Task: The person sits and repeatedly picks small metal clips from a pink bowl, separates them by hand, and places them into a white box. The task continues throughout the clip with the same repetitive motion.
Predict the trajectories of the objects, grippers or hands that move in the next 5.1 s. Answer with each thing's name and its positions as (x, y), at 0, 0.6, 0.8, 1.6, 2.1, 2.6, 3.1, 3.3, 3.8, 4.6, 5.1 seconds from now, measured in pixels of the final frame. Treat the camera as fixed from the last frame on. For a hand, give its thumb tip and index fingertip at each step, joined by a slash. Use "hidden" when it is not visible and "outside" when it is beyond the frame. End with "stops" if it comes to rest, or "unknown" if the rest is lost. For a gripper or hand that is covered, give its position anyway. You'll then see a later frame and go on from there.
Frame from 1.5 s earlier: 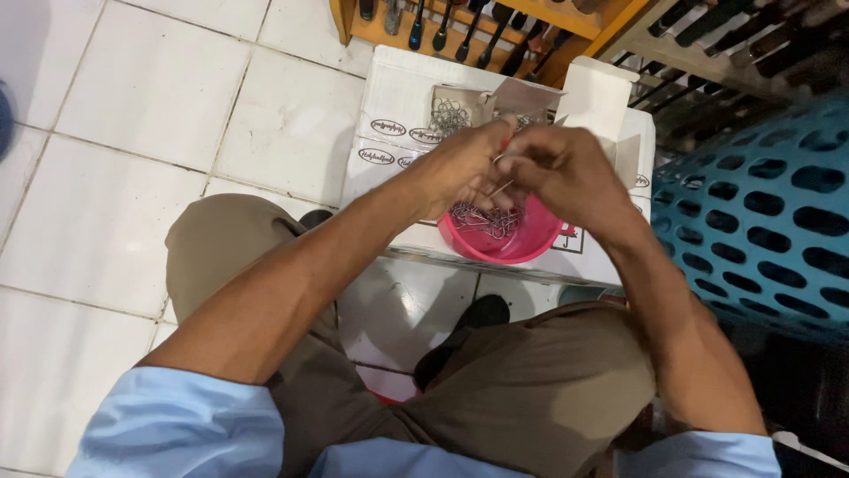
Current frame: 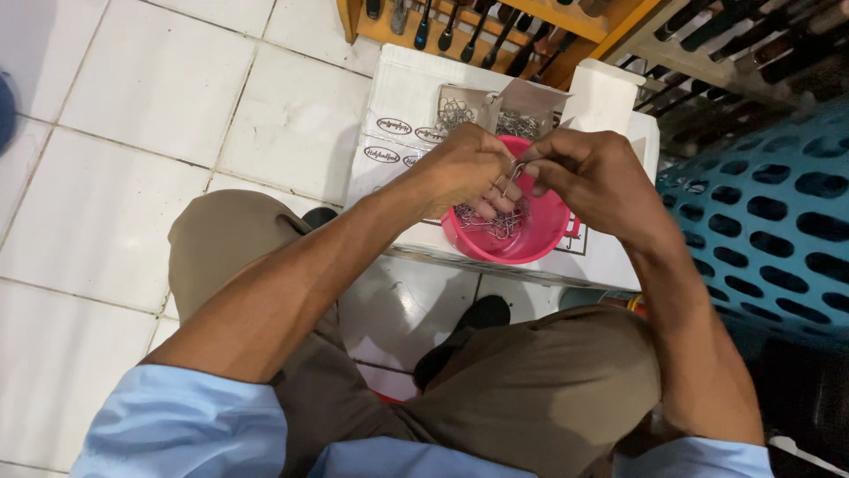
silver metal hook: (508, 178) (507, 173) (508, 173) (506, 132) (493, 86) (492, 85) (494, 85) (495, 83) (498, 89) (497, 93) (510, 140)
silver metal hook: (516, 174) (515, 166) (516, 166) (574, 123) (559, 120) hidden hidden hidden hidden hidden hidden
left hand: (512, 167)/(521, 174) (512, 168)/(527, 173) (513, 165)/(528, 173) (502, 137)/(516, 138) (477, 82)/(505, 98) (480, 84)/(505, 95) (478, 83)/(506, 95) (476, 85)/(506, 96) (485, 92)/(507, 95) (490, 89)/(509, 101) (503, 135)/(520, 135)
right hand: (530, 169)/(521, 161) (532, 161)/(527, 154) (531, 160)/(527, 155) (589, 119)/(583, 125) (571, 119)/(568, 126) (566, 121)/(555, 114) (495, 241)/(497, 237) (486, 232)/(497, 228) (496, 219)/(501, 227) (519, 185)/(509, 191) (530, 158)/(528, 143)

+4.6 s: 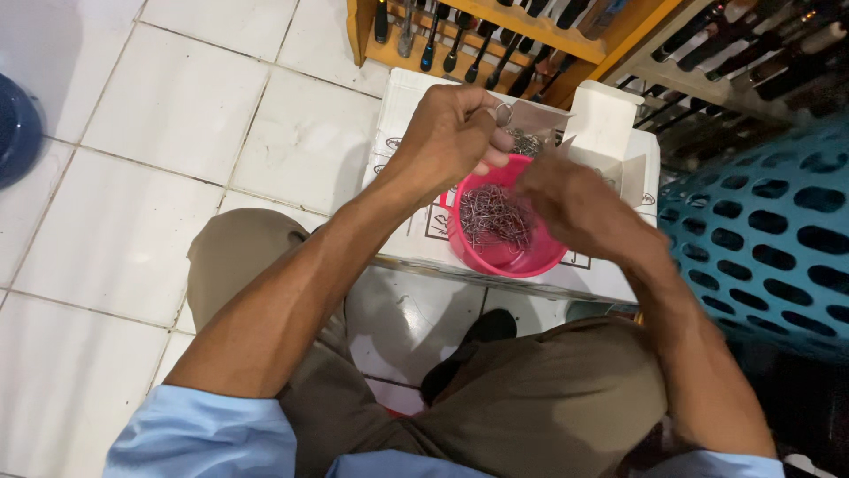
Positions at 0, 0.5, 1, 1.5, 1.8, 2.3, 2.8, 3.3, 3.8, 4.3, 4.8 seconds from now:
silver metal hook: (500, 114) (514, 158) (516, 166) (526, 150) (522, 145) (519, 151) (526, 151) (526, 131) (518, 140) (509, 136) (487, 81)
silver metal hook: hidden (527, 166) (529, 169) (545, 147) (550, 153) (545, 162) (534, 159) (530, 158) (533, 144) (527, 141) hidden
left hand: (493, 111)/(512, 122) (507, 154)/(523, 153) (515, 168)/(525, 167) (510, 155)/(525, 139) (507, 148)/(525, 132) (505, 154)/(526, 146) (514, 157)/(533, 152) (514, 137)/(525, 130) (513, 140)/(524, 135) (507, 137)/(519, 132) (476, 91)/(503, 69)
right hand: (523, 200)/(513, 206) (532, 175)/(530, 161) (534, 175)/(522, 163) (546, 176)/(537, 161) (547, 180)/(538, 143) (533, 192)/(524, 154) (529, 173)/(524, 168) (540, 177)/(533, 170) (540, 173)/(539, 165) (521, 182)/(525, 164) (536, 144)/(536, 146)

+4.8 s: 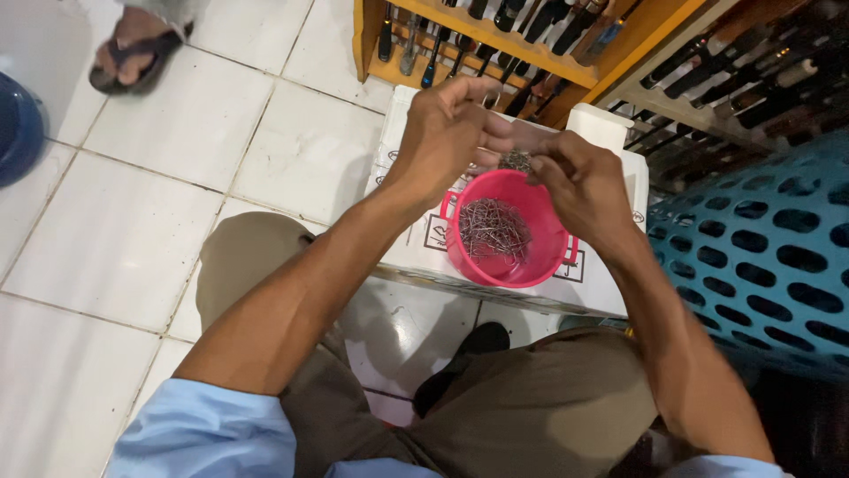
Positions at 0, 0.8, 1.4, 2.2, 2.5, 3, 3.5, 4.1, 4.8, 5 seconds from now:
silver metal hook: (490, 100) hidden hidden (496, 163) (502, 185) (505, 182) (511, 179) (493, 132) stops
silver metal hook: hidden hidden hidden (521, 213) (521, 196) (515, 179) (521, 176) hidden hidden hidden
left hand: (479, 109)/(504, 89) (478, 102)/(495, 97) (485, 110)/(501, 109) (501, 138)/(510, 152) (510, 132)/(516, 171) (509, 134)/(517, 168) (517, 157)/(518, 171) (488, 130)/(506, 124) (484, 125)/(504, 122) (483, 124)/(502, 122)
right hand: (534, 159)/(533, 162) (483, 156)/(492, 170) (482, 237)/(483, 251) (534, 203)/(521, 203) (537, 193)/(533, 174) (523, 181)/(526, 159) (525, 180)/(527, 155) (556, 160)/(554, 143) (483, 251)/(467, 249) (481, 242)/(485, 253)

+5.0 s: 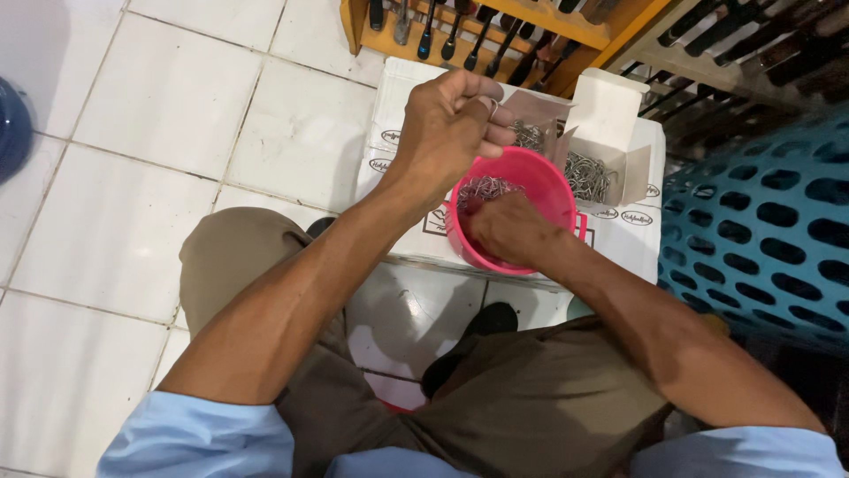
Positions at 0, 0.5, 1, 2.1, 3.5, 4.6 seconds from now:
silver metal hook: (490, 108) (487, 112) (495, 144) (507, 170) (504, 158) hidden
silver metal hook: hidden hidden hidden (529, 164) (538, 172) (624, 143)
left hand: (480, 100)/(502, 96) (482, 105)/(503, 106) (491, 137)/(507, 136) (500, 166)/(510, 166) (500, 158)/(512, 155) (507, 187)/(508, 192)
right hand: (485, 224)/(490, 237) (488, 219)/(490, 224) (494, 222)/(490, 221) (522, 175)/(521, 170) (551, 183)/(550, 178) (642, 152)/(634, 138)

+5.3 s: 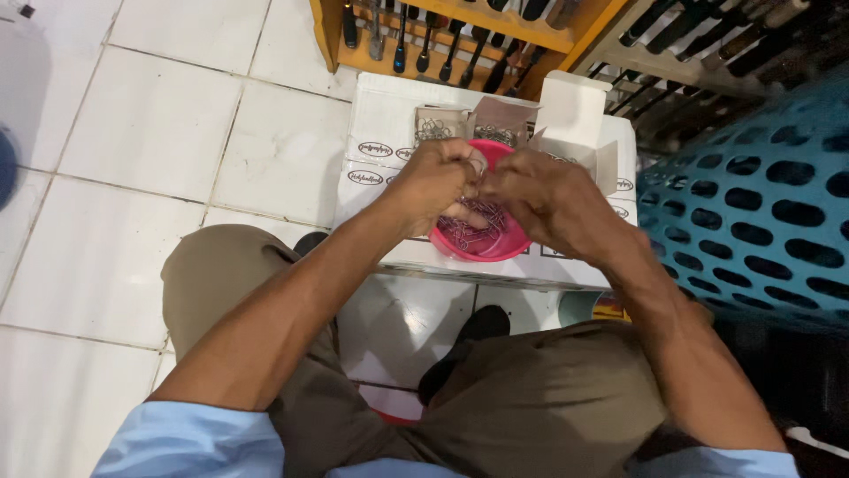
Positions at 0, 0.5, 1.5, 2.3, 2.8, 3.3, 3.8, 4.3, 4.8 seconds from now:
silver metal hook: hidden hidden (484, 177) (485, 168) (486, 203) (480, 201) (465, 130) hidden hidden
silver metal hook: hidden hidden (512, 164) (506, 183) (495, 198) (492, 194) (531, 128) hidden hidden
left hand: (477, 170)/(490, 168) (472, 158)/(484, 160) (483, 174)/(497, 171) (481, 165)/(500, 160) (487, 185)/(500, 182) (496, 150)/(497, 188) (462, 131)/(476, 127) (454, 247)/(459, 252) (448, 257)/(448, 267)
right hand: (497, 196)/(483, 199) (497, 199)/(490, 202) (527, 163)/(527, 156) (510, 198)/(512, 191) (508, 196)/(495, 192) (503, 194)/(493, 190) (545, 134)/(541, 128) (526, 127)/(521, 117) (470, 246)/(468, 234)

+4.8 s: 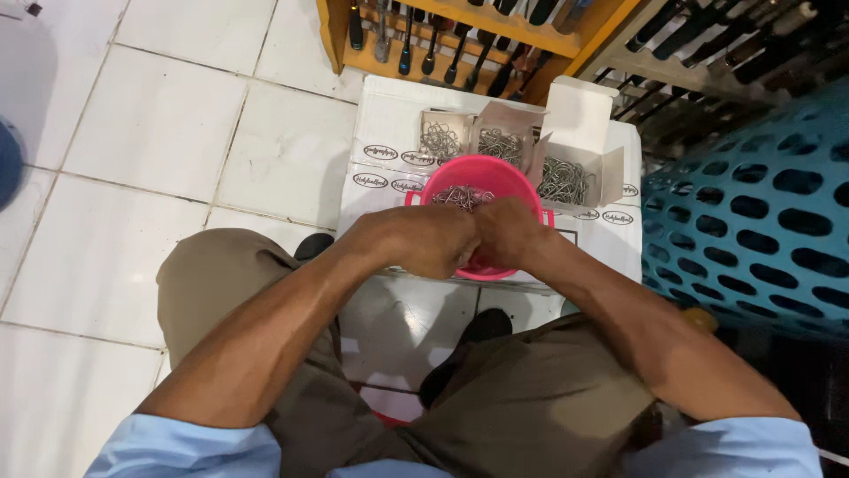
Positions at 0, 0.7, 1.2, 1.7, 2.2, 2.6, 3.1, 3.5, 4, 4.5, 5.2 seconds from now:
silver metal hook: hidden hidden (472, 183) (487, 198) (481, 189) (475, 181) (473, 181) (471, 181) (484, 180) (478, 189) (475, 162)
silver metal hook: hidden hidden (505, 201) (500, 197) (499, 192) (505, 190) (505, 192) (498, 183) (495, 180) (491, 180) hidden
left hand: (453, 262)/(453, 271) (473, 168)/(475, 173) (478, 192)/(491, 179) (484, 205)/(495, 203) (470, 208)/(481, 216) (488, 194)/(498, 185) (475, 215)/(482, 220) (476, 137)/(489, 150) (487, 184)/(490, 162) (479, 175)/(487, 152) (470, 162)/(480, 143)
right hand: (475, 250)/(472, 238) (488, 234)/(477, 227) (523, 203)/(503, 205) (512, 204)/(503, 195) (506, 201)/(497, 203) (509, 204)/(501, 199) (507, 198)/(497, 194) (506, 195)/(499, 194) (497, 192)/(494, 193) (500, 195)/(496, 194) (527, 163)/(521, 167)

